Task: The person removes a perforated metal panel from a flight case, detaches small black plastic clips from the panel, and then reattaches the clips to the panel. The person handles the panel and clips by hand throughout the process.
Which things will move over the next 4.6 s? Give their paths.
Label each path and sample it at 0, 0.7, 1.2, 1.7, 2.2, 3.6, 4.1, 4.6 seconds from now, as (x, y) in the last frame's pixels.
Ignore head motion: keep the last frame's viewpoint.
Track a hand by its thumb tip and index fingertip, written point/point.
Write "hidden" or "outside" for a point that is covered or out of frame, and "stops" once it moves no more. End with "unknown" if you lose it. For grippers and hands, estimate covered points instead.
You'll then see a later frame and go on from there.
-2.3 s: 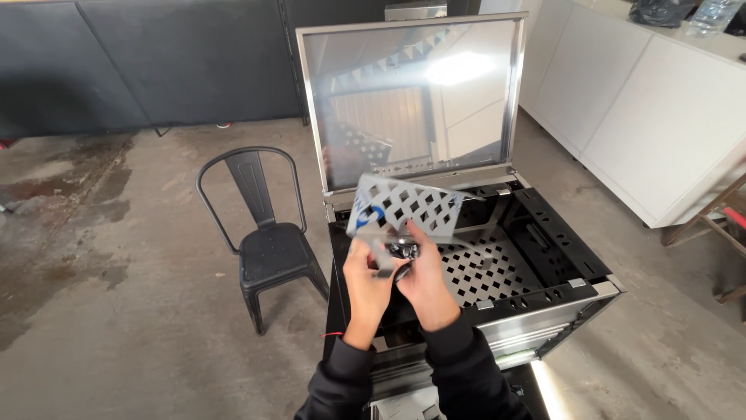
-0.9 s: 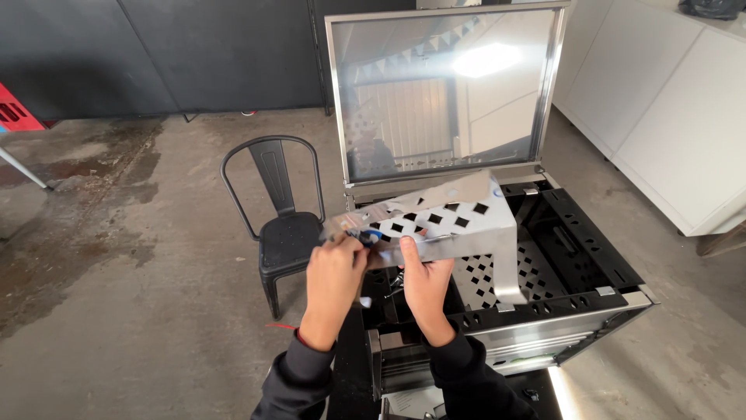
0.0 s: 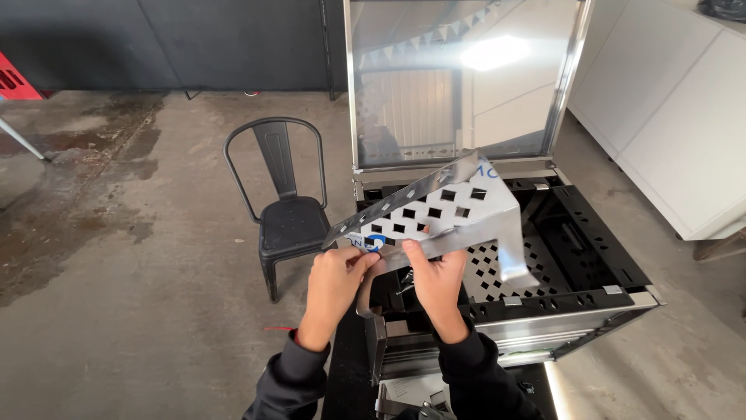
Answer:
perforated steel panel with hooks: (429, 217) (417, 229) (424, 225) (426, 228) (429, 231) (429, 236) (418, 244) (419, 242)
crumpled wad of black plastic film: (407, 281) (429, 283) (437, 286) (433, 291) (424, 297) (426, 309) (421, 310) (435, 297)
white protective film with blue print: (425, 212) (413, 225) (420, 219) (426, 225) (429, 226) (429, 230) (421, 237) (417, 234)
left hand: (376, 256)/(366, 264) (377, 302)/(368, 304) (369, 302)/(359, 297) (356, 282)/(348, 268) (353, 279)/(353, 273) (361, 282)/(354, 275) (343, 281)/(343, 275) (351, 306)/(340, 287)
right hand: (408, 242)/(420, 234) (424, 238)/(428, 223) (424, 230)/(430, 219) (432, 236)/(424, 246) (409, 262)/(409, 260) (403, 272)/(420, 260) (397, 279)/(407, 263) (416, 261)/(422, 263)

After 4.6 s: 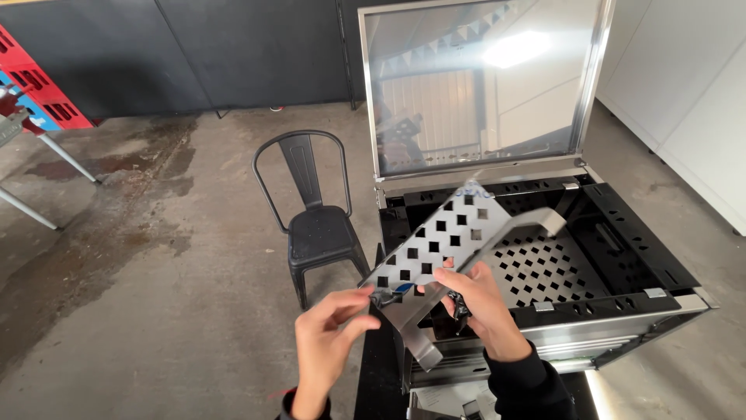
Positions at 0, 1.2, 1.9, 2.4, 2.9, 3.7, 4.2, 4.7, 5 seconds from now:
perforated steel panel with hooks: (441, 251) (448, 261) (433, 268) (421, 253) (441, 246) (448, 299) (451, 313) stops
crumpled wad of black plastic film: (459, 307) hidden (453, 338) hidden hidden hidden hidden hidden hidden
white protective film with blue print: (438, 243) (448, 255) (435, 258) (421, 248) (437, 239) (428, 304) (432, 303) (423, 295) (416, 293)
left hand: (375, 317)/(363, 299) (372, 319)/(372, 305) (349, 332)/(331, 296) (382, 295)/(374, 260) (408, 293)/(400, 252) (412, 297)/(417, 266) (413, 305)/(421, 276) (419, 301)/(421, 272) (416, 300)/(417, 279)
right hand: (438, 270)/(445, 273) (420, 307)/(432, 285) (430, 297)/(436, 292) (440, 287)/(437, 272) (431, 292)/(410, 273) (426, 298)/(436, 284) (439, 295)/(444, 292) (412, 289)/(429, 281) (412, 286)/(427, 284)

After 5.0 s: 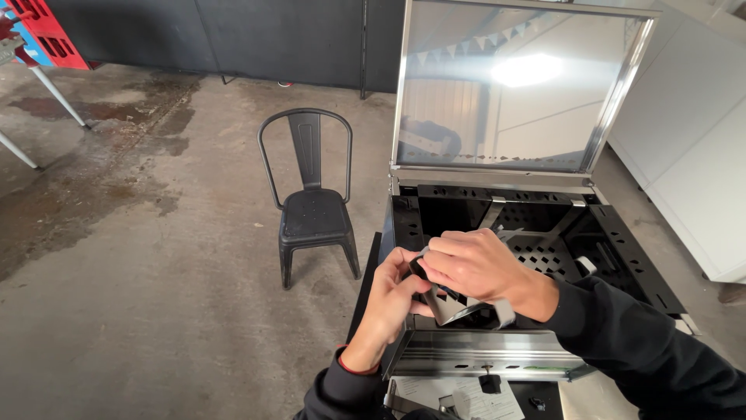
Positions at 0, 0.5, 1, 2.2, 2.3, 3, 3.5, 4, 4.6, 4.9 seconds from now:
perforated steel panel with hooks: (460, 301) (469, 300) (467, 298) (463, 292) (463, 292) (463, 288) (464, 285) stops
crumpled wad of black plastic film: hidden (452, 276) hidden hidden hidden (448, 250) hidden hidden hidden hidden
white protective film with blue print: (427, 274) (427, 279) (426, 272) (430, 267) (430, 269) (438, 275) (442, 265) (438, 268) (428, 258) (427, 258)
left hand: (424, 281)/(427, 261) (417, 290)/(422, 274) (421, 283)/(426, 266) (419, 276)/(424, 259) (419, 277)/(424, 260) (419, 277)/(424, 261) (421, 272)/(425, 253) (425, 267)/(427, 249) (429, 271)/(427, 246) (436, 266)/(431, 243)
right hand: (426, 266)/(441, 266) (436, 279)/(449, 275) (429, 263)/(434, 252) (425, 248)/(427, 236) (422, 250)/(422, 234) (419, 251)/(424, 230) (437, 244)/(456, 237) (421, 243)/(437, 238) (437, 240)/(445, 241) (440, 243)/(452, 246)

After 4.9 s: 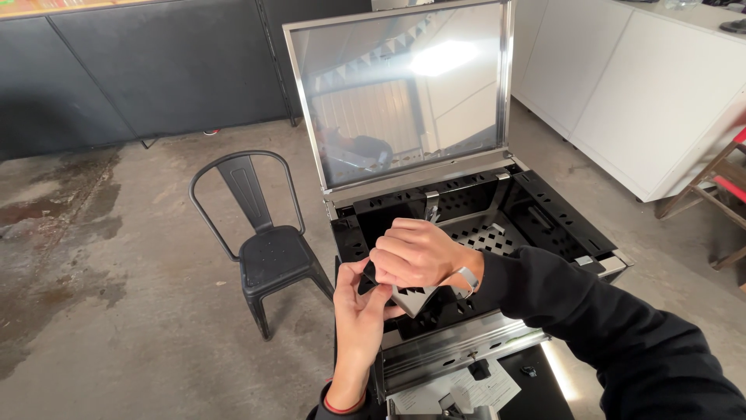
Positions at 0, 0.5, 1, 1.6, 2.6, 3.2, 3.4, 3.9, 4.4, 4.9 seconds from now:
perforated steel panel with hooks: (417, 289) (421, 273) (431, 266) (442, 276) (457, 275) (454, 276) (449, 274) (465, 275) (480, 290) (465, 318)
crumpled wad of black plastic film: hidden (426, 225) (406, 234) (405, 242) (454, 259) (471, 292) hidden hidden hidden hidden
white protective film with blue print: (373, 278) (396, 255) (397, 256) (401, 263) (415, 270) (425, 291) (431, 288) (426, 302) (431, 312) (438, 319)
left hand: (385, 282)/(375, 261) (390, 276)/(381, 256) (391, 266)/(382, 245) (376, 250)/(378, 250) (365, 264)/(371, 261) (366, 288)/(378, 276) (378, 291)/(387, 281) (412, 320)/(406, 265) (410, 320)/(416, 277) (395, 329)/(406, 292)
right hand: (378, 261)/(389, 260) (399, 236)/(412, 231) (388, 252)/(407, 237) (395, 256)/(408, 250) (427, 270)/(440, 269) (429, 318)/(439, 269) (408, 307)/(414, 281) (420, 308)/(449, 300) (438, 323)/(481, 321) (449, 336)/(490, 332)

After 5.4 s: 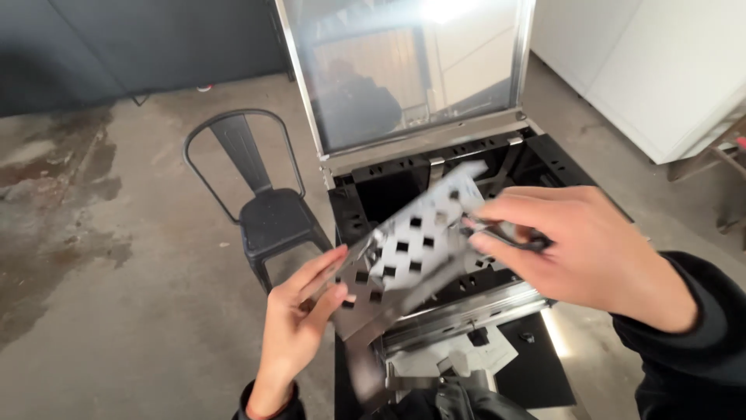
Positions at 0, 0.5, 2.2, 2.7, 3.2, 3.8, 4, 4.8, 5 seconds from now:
perforated steel panel with hooks: (408, 251) (417, 216) (376, 210) (406, 196) (412, 217) (561, 259) (628, 269) (660, 344) (668, 357)
crumpled wad of black plastic film: (525, 239) hidden (490, 342) hidden hidden hidden hidden hidden hidden
white protective film with blue print: (420, 236) (421, 204) (372, 192) (406, 177) (415, 187) (557, 228) (626, 234) (669, 317) (684, 334)
left hand: (342, 286)/(342, 250) (370, 260)/(361, 228) (344, 273)/(321, 251) (376, 269)/(351, 248) (393, 284)/(362, 261) (557, 345)/(514, 305) (631, 403)/(623, 339) (731, 405)/(736, 387) outside/(735, 386)
right hand: (485, 252)/(485, 234) (393, 245)/(408, 219) (474, 306)/(461, 305) unknown

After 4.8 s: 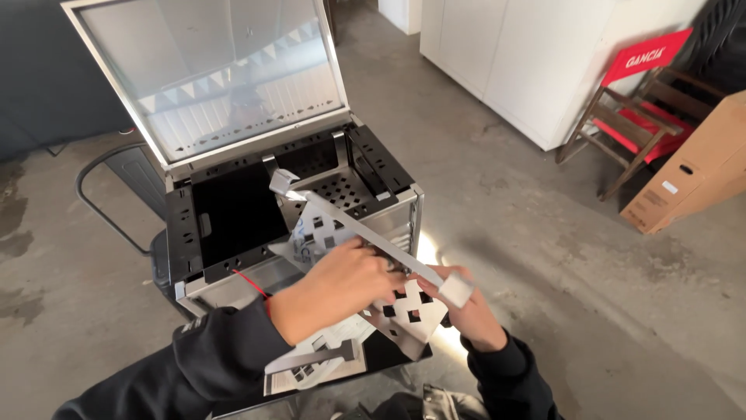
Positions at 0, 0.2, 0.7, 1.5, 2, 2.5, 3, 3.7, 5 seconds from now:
perforated steel panel with hooks: (371, 271) (366, 277) (372, 277) (352, 274) (357, 268) (362, 263) (363, 258) (376, 252) (380, 249)
white protective film with blue print: (332, 243) (332, 251) (346, 263) (319, 247) (339, 259) (340, 261) (325, 224) (330, 217) (351, 229)
left hand: (384, 298)/(386, 284) (382, 289)/(375, 282) (358, 268)/(345, 278) (370, 258)/(366, 259) (332, 244)/(332, 243) (335, 238)/(339, 231) (361, 234)/(358, 227) (353, 221)/(347, 226) (343, 215)/(345, 216)
right hand: (427, 282)/(415, 279) (420, 281)/(406, 277) (426, 283)/(410, 284) (402, 288)/(390, 283) (410, 279)/(397, 276) (414, 276)/(406, 273) (409, 270)/(396, 268) (426, 260)/(427, 249) (425, 262)/(420, 263)

